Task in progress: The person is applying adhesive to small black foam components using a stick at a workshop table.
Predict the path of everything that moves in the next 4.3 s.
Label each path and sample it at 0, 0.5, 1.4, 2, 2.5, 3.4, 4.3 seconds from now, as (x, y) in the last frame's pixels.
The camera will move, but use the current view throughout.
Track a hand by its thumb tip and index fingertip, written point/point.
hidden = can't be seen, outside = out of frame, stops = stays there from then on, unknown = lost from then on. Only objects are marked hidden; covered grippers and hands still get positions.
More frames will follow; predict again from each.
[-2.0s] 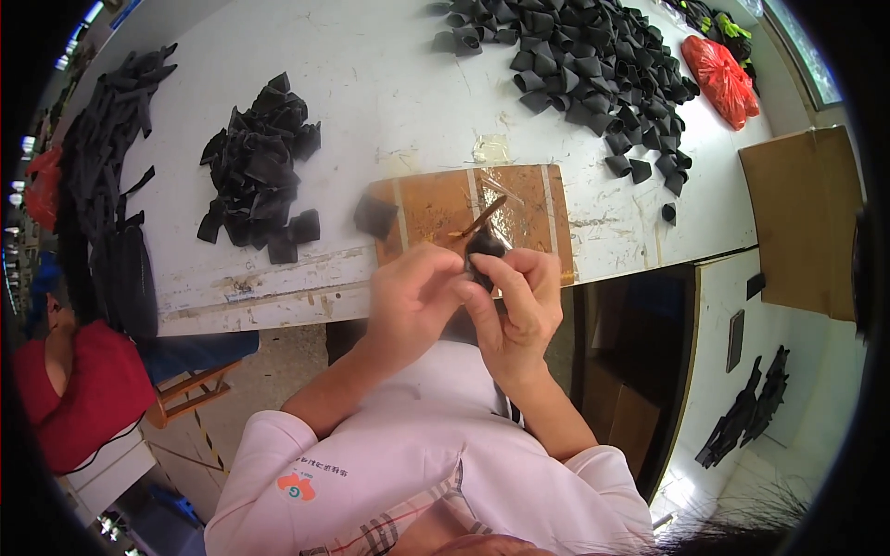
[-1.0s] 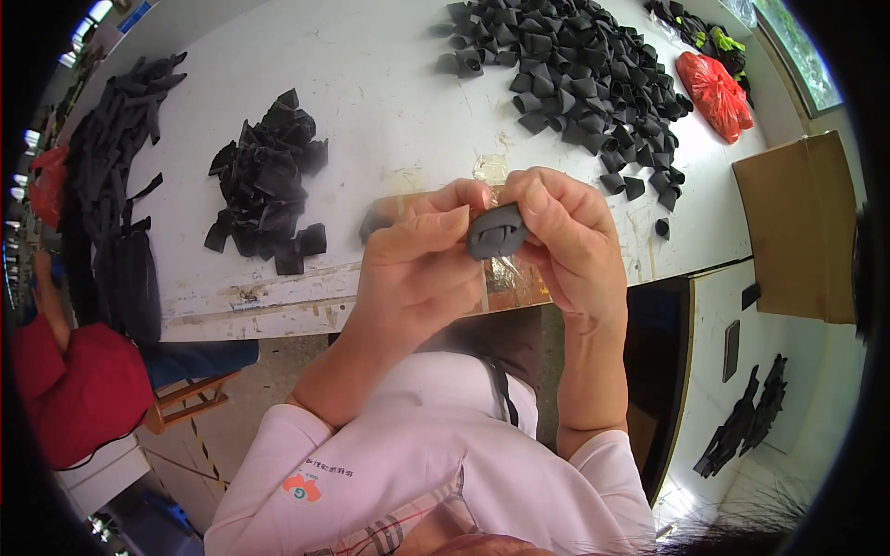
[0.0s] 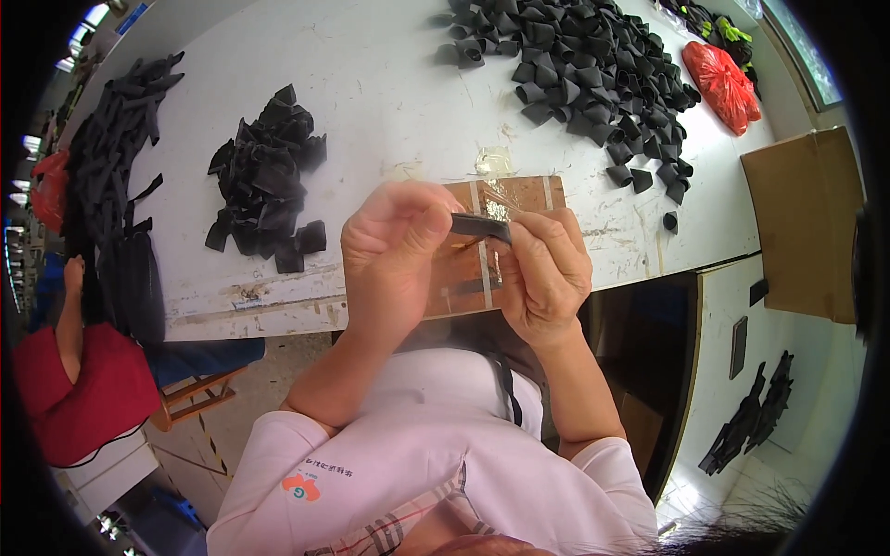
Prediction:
small black fabric sleeve: (378, 225) (380, 224) (429, 262) (436, 260) (454, 273) (481, 227) (488, 217)
left hand: (432, 213)/(439, 209) (393, 215)/(382, 204) (393, 249)/(403, 259) (442, 279)/(439, 273) (455, 280)/(451, 266) (457, 201)/(470, 183) (482, 209)/(481, 180)
right hand: (497, 244)/(503, 221) (586, 176)/(563, 177) (446, 288)/(444, 274) (440, 290)/(449, 267) (479, 272)/(479, 265) (505, 189)/(491, 226) (498, 190)/(491, 210)

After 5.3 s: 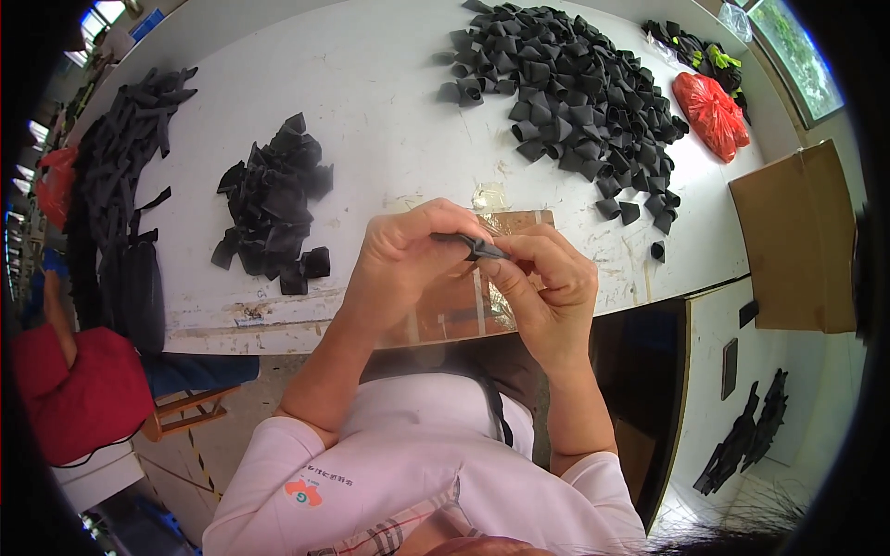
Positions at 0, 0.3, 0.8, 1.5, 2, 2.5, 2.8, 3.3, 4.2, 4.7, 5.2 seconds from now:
small black fabric sleeve: (473, 246) (487, 250) (565, 202) hidden hidden hidden hidden hidden hidden hidden hidden
small black fabric sleeve: (316, 263) (316, 263) (316, 263) (407, 288) (452, 181) (468, 163) (430, 274) (426, 288) (448, 308) (481, 271) (502, 259)
left hand: (466, 249)/(481, 240) (482, 251)/(494, 244) (412, 241)/(409, 224) (388, 283)/(391, 280) (409, 249)/(407, 240) (457, 173)/(448, 162) (402, 258)/(422, 255) (425, 299)/(420, 291) (434, 301)/(433, 286) (447, 251)/(462, 234) (488, 247)/(491, 226)
right hand: (483, 267)/(493, 251) (485, 268)/(493, 257) (573, 199)/(557, 214) (409, 299)/(414, 287) (436, 296)/(438, 299) (443, 338)/(446, 340) (462, 278)/(422, 290) (441, 278)/(437, 269) (458, 299)/(464, 302) (512, 229)/(501, 267) (508, 259)/(515, 231)

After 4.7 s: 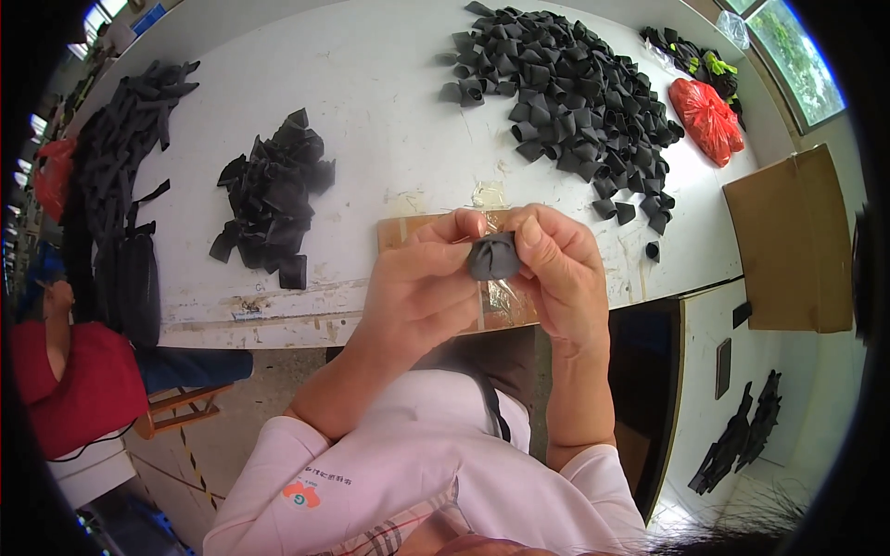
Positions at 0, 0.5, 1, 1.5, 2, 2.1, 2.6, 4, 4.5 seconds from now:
small black fabric sleeve: (492, 256) (512, 246) (487, 243) (481, 232) (497, 238) (497, 239) (439, 285) (407, 286) (424, 296)
left hand: (455, 241)/(470, 225) (494, 239)/(498, 218) (442, 236)/(451, 230) (439, 225)/(452, 218) (469, 236)/(481, 228) (470, 239)/(481, 229) (428, 279)/(434, 252) (412, 292)/(418, 265) (429, 313)/(428, 279)
right hand: (518, 221)/(507, 258) (514, 249)/(519, 225) (486, 257)/(497, 246) (486, 255)/(488, 237) (501, 252)/(501, 239) (516, 251)/(517, 235) (463, 294)/(465, 260) (465, 313)/(461, 303) (432, 320)/(451, 307)

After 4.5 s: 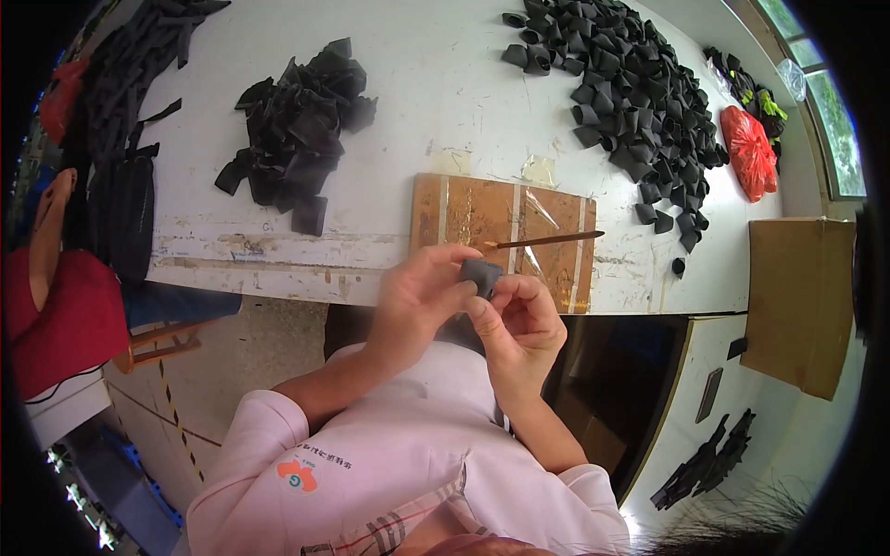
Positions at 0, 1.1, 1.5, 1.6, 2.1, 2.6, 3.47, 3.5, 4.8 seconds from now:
small black fabric sleeve: (480, 277) (479, 294) (665, 194) hidden hidden hidden hidden hidden hidden
small bunch of black fabric pieces: hidden hidden hidden hidden (410, 175) (427, 177) (429, 204) stops
small black fabric sleeve: hidden hidden hidden hidden hidden hidden (451, 178) (455, 184) (550, 242)
left hand: (468, 290)/(472, 253) (463, 282)/(466, 278) (325, 192)/(310, 171) (322, 186)/(311, 162) (394, 207)/(403, 185) (434, 192)/(446, 189) (444, 175)/(442, 176) (448, 184)/(446, 186) (537, 218)/(545, 207)
right hand: (472, 300)/(494, 289) (484, 297)/(508, 277) (661, 216)/(663, 209) (651, 213)/(658, 203) (559, 256)/(569, 242) (551, 258)/(561, 249) (463, 281)/(469, 272) (461, 273)/(467, 264) (577, 208)/(560, 238)

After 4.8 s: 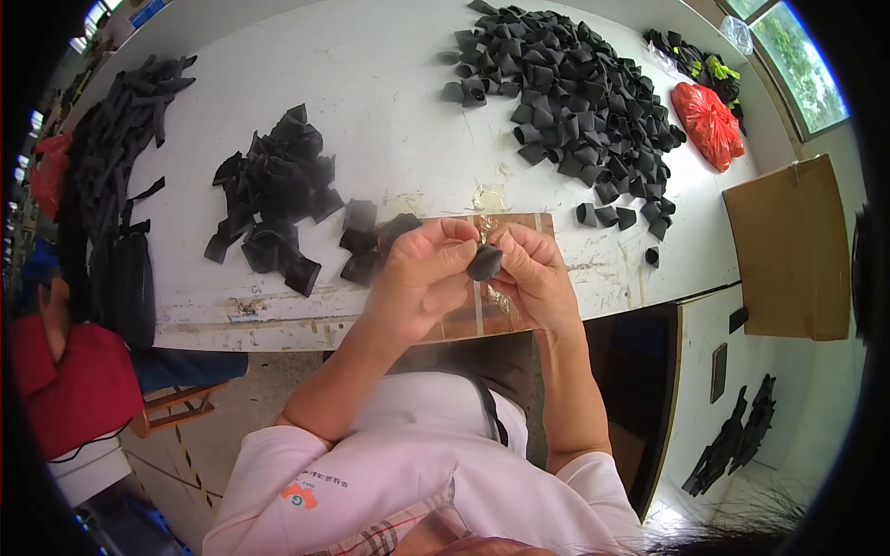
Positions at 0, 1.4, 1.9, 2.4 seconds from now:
small black fabric sleeve: (484, 263) (499, 247) (488, 246) (482, 252)
left hand: (464, 244)/(471, 233) (483, 251)/(494, 235) (485, 255)/(490, 239) (477, 254)/(483, 241)
right hand: (503, 226)/(496, 257) (493, 265)/(500, 248) (499, 262)/(502, 249) (490, 261)/(493, 250)

